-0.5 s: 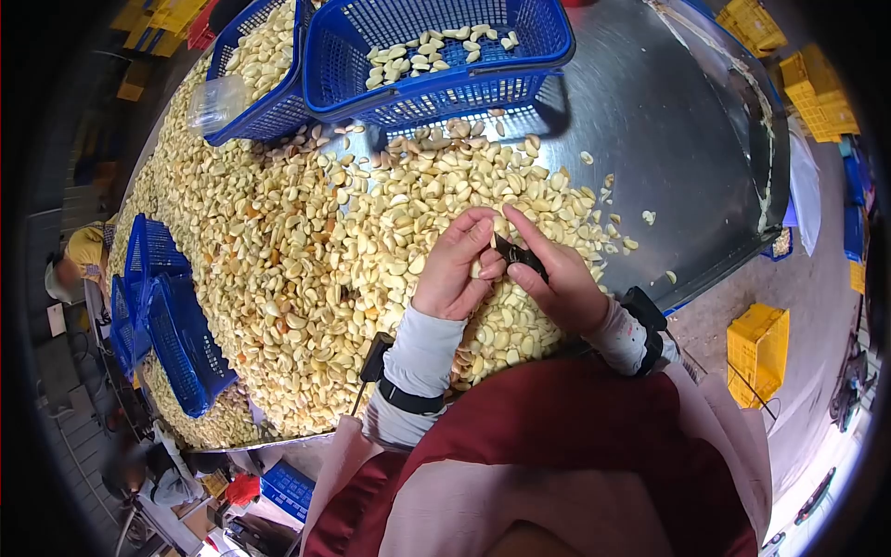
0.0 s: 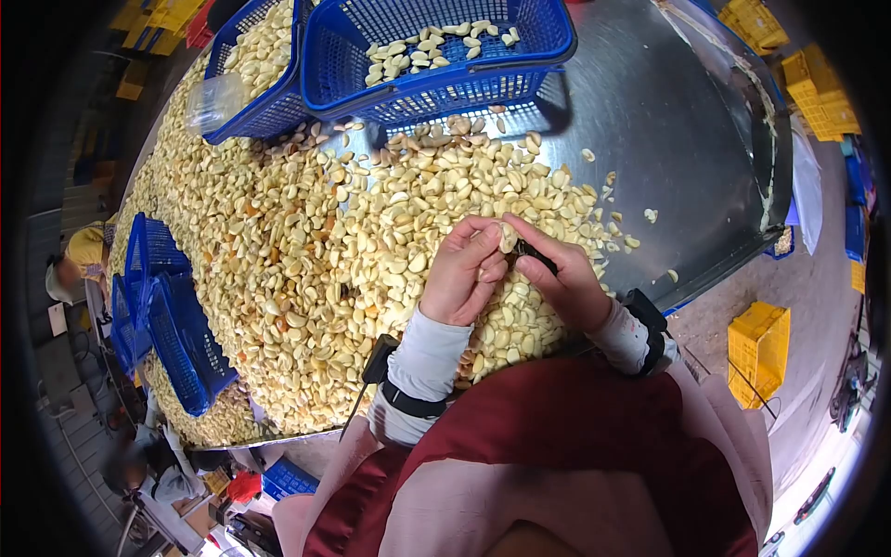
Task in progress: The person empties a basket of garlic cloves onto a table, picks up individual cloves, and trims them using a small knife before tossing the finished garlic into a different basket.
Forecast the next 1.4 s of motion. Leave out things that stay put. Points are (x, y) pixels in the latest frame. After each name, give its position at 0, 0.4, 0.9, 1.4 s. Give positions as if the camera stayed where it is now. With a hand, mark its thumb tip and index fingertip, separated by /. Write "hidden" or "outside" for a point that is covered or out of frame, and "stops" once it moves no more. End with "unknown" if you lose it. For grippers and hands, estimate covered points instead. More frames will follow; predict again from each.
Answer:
small black-handled knife: (535, 255) (551, 278) (529, 258) (549, 289)
peeled garlic clove: (507, 237) (490, 248) (470, 263) (500, 275)
peeled garlic clove: hidden hidden (496, 216) (514, 221)
left hand: (490, 229)/(493, 227) (446, 184)/(458, 186) (480, 218)/(489, 205) (494, 236)/(495, 216)
right hand: (516, 262)/(511, 208) (543, 244)/(524, 211) (518, 263)/(518, 211) (531, 253)/(519, 214)

